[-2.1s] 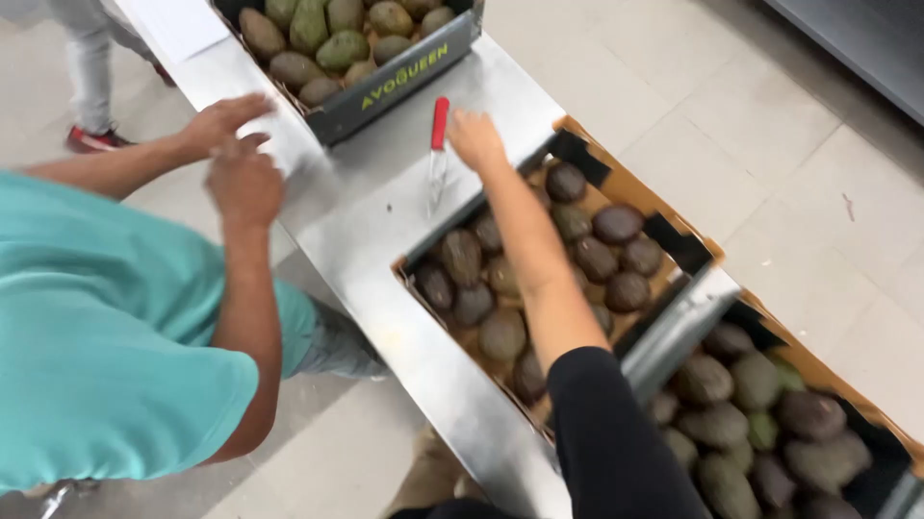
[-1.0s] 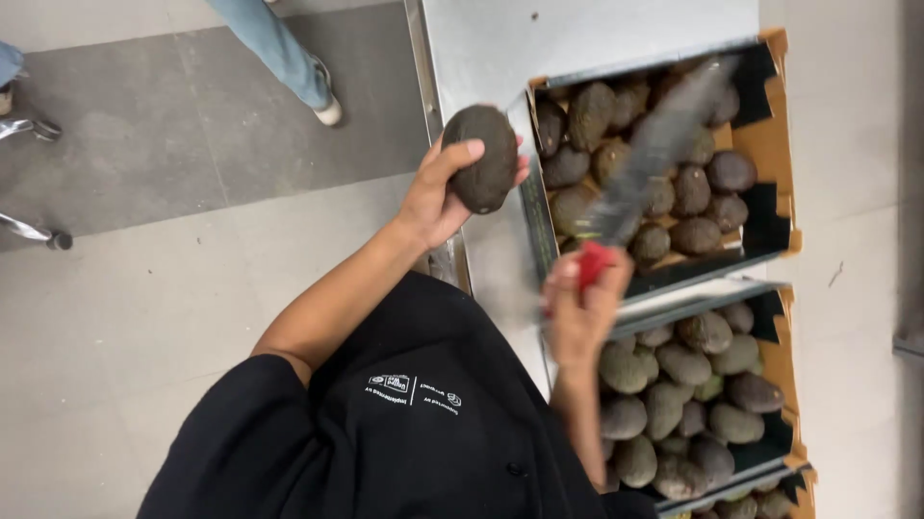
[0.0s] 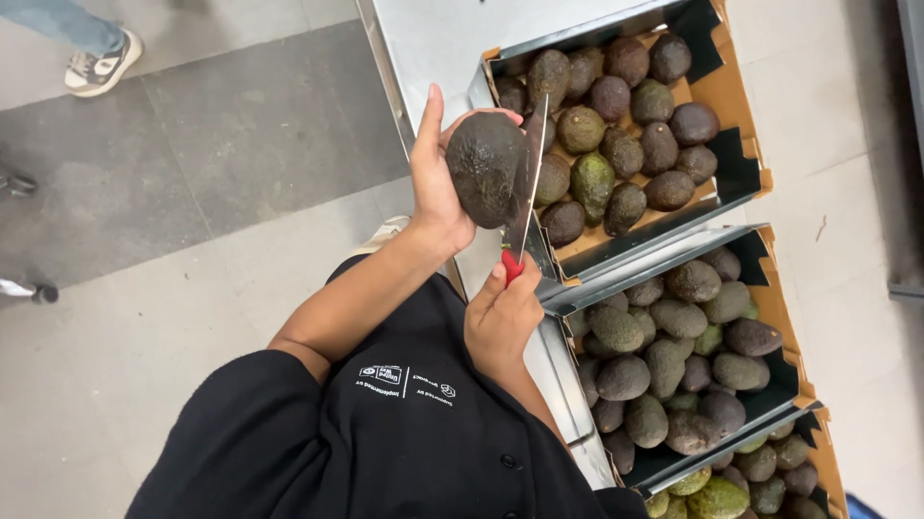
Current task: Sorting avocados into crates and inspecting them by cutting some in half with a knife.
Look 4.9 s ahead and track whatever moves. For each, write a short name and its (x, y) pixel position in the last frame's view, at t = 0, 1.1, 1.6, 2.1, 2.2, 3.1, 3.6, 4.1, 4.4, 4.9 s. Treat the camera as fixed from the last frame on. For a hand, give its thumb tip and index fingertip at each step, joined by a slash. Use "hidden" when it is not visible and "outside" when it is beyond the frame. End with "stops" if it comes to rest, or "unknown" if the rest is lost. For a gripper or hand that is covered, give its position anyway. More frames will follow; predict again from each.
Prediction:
red-handled knife: (525, 205) (545, 162) (546, 160) (560, 177) (576, 184) (639, 223) (666, 254) (639, 251) (658, 266) (623, 284)
dark avocado (whole or halved): (487, 169) (513, 144) (527, 158) (544, 162) (562, 165) (639, 201) (646, 223) (627, 218) (665, 213) (656, 211)
left hand: (426, 88)/(512, 120) (476, 71)/(542, 106) (505, 80)/(560, 121) (536, 96)/(568, 129) (559, 118)/(572, 119) (628, 224)/(665, 167) (633, 185)/(664, 192) (612, 232)/(665, 211) (651, 216)/(696, 184) (633, 246)/(702, 212)
right hand: (498, 264)/(516, 248) (516, 231)/(536, 224) (519, 229)/(536, 225) (531, 237)/(543, 237) (536, 240)/(545, 242) (586, 269)/(587, 273) (600, 273)/(612, 273) (588, 288)/(586, 296) (597, 289)/(605, 290) (574, 295)/(584, 298)

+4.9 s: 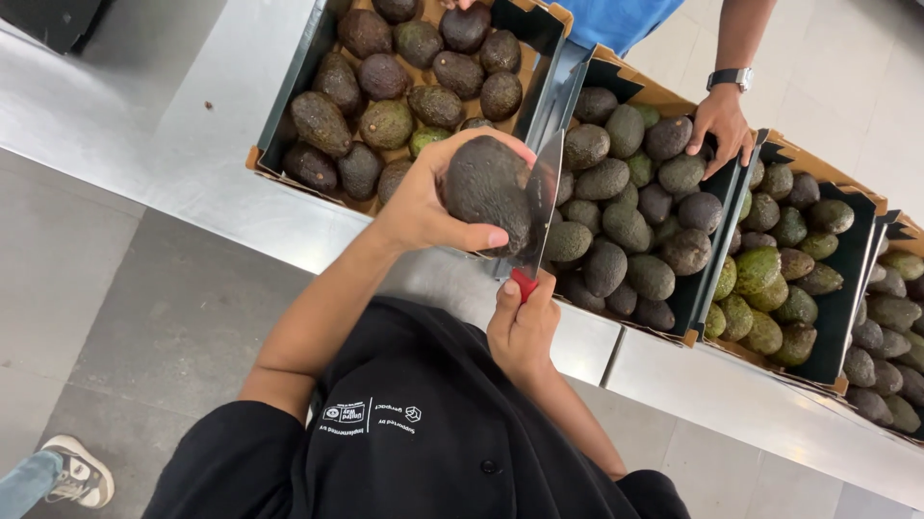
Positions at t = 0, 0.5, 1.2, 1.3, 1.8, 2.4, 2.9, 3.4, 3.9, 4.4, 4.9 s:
red-handled knife: (539, 223) (518, 242) (226, 72) (197, 67) (236, 52) (207, 70) stops
dark avocado (whole or halved): (489, 195) (476, 221) (233, 252) (230, 257) (243, 247) (297, 194) (432, 222) (454, 228) (439, 212) (439, 218) (247, 291)
avocado half with pit: hidden hidden hidden hidden hidden hidden hidden hidden (498, 211) (515, 223) (315, 243)
left hand: (499, 240)/(524, 159) (479, 271)/(517, 211) (177, 254)/(226, 225) (181, 257)/(226, 229) (199, 253)/(232, 225) (260, 189)/(268, 163) (400, 207)/(412, 191) (419, 191)/(444, 191) (402, 171)/(447, 173) (402, 174)/(450, 175) (194, 282)/(240, 251)
right hand: (508, 278)/(519, 269) (510, 294)/(518, 285) (249, 84)/(253, 70) (213, 66)/(212, 49) (222, 45)/(216, 36) (294, 186)/(304, 159) (422, 230)/(438, 177) (446, 233)/(464, 182) (542, 190)/(491, 173) (559, 192)/(487, 191) (321, 193)/(266, 243)

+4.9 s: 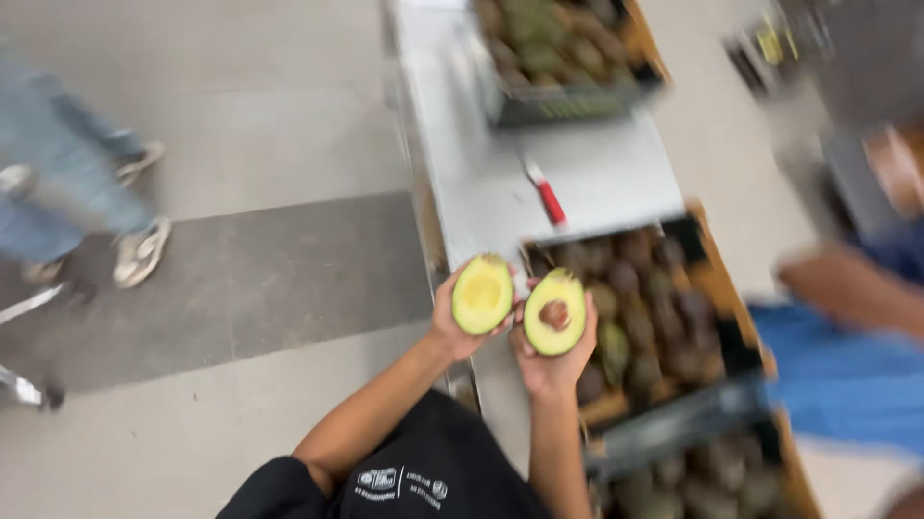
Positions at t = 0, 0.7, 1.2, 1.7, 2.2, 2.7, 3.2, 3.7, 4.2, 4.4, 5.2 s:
dark avocado (whole or halved): (482, 294) (354, 306) (405, 295) (412, 291) (412, 292) (419, 292) (439, 288) (444, 286) (442, 233) (456, 215) hidden
avocado half with pit: (554, 313) (420, 294) (458, 290) (467, 290) (466, 291) (467, 291) (447, 283) (452, 282) (460, 218) (463, 206) hidden
left hand: (468, 262)/(509, 274) (321, 282)/(366, 273) (371, 266)/(407, 262) (392, 265)/(435, 264) (392, 266)/(434, 266) (390, 269)/(426, 263) (432, 294)/(425, 263) (428, 277)/(430, 262) (405, 218)/(421, 207) (416, 205)/(428, 196) (496, 218)/(505, 216)
right hand: (591, 296)/(533, 285) (447, 259)/(400, 271) (494, 269)/(457, 259) (492, 271)/(451, 280) (491, 273)/(455, 283) (495, 273)/(464, 280) (463, 270)/(455, 273) (460, 268)/(453, 264) (474, 242)/(476, 227) (469, 232)/(478, 216) (511, 314)/(519, 300)

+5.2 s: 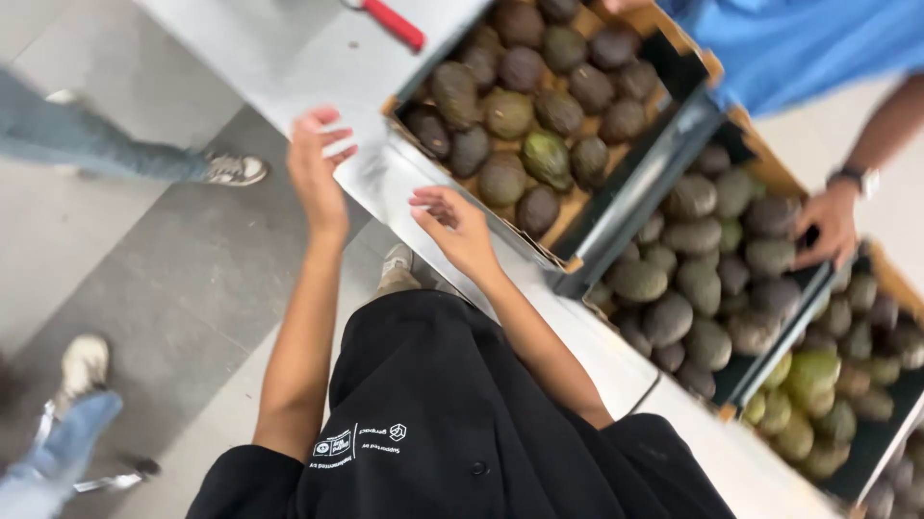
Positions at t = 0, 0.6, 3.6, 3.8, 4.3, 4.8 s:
dark green avocado: hidden hidden (849, 503) (849, 503) (849, 503) (819, 491)
left hand: (316, 133)/(329, 116) (605, 257)/(609, 244) unknown
right hand: (416, 218)/(416, 195) (686, 358)/(693, 356) outside outside outside outside

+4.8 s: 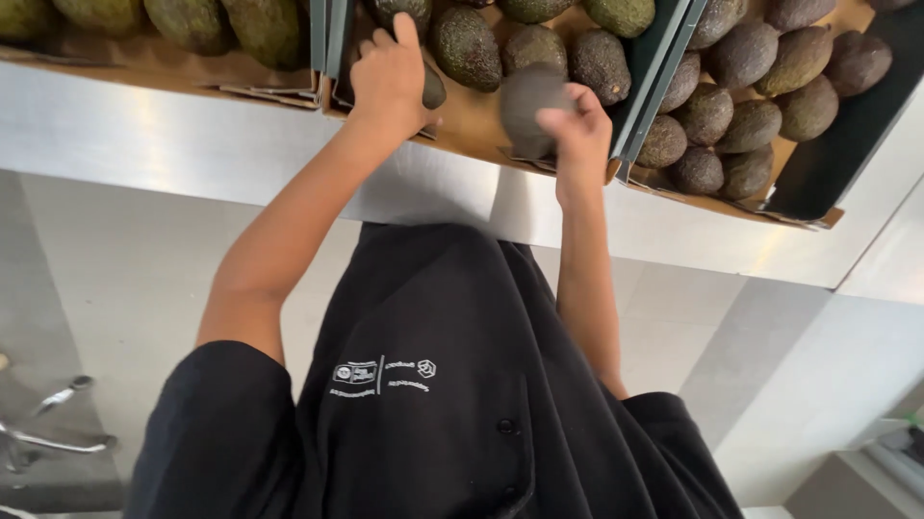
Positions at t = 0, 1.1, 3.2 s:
dark gray-brown avocado: (533, 110) (675, 154) (697, 160)
dark green avocado: (423, 87) (437, 147) (481, 98)
left hand: (435, 122)/(400, 30) (395, 139)/(434, 106) (491, 81)/(479, 73)
right hand: (532, 122)/(550, 100) (732, 153)/(682, 105) (746, 140)/(700, 108)

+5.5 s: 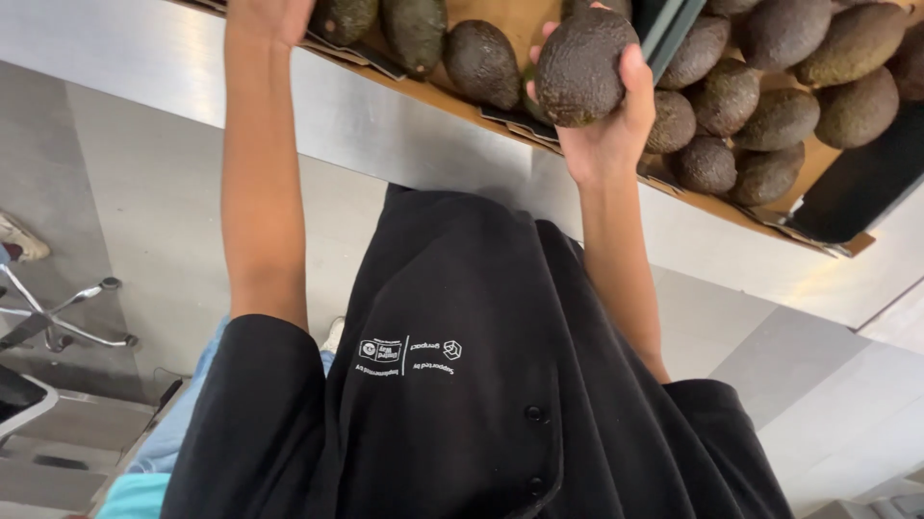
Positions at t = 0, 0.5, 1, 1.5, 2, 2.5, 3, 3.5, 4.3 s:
round brown avocado: (585, 68) (553, 108) (560, 122) (591, 105) (561, 30) outside hidden hidden hidden
glossy green-brown avocado: hidden hidden (395, 33) (394, 24) (355, 11) (155, 113) outside outside outside
right hand: (640, 51)/(594, 11) (512, 137)/(595, 81) (506, 153)/(610, 110) (575, 121)/(640, 68) (521, 40)/outside outside outside outside outside

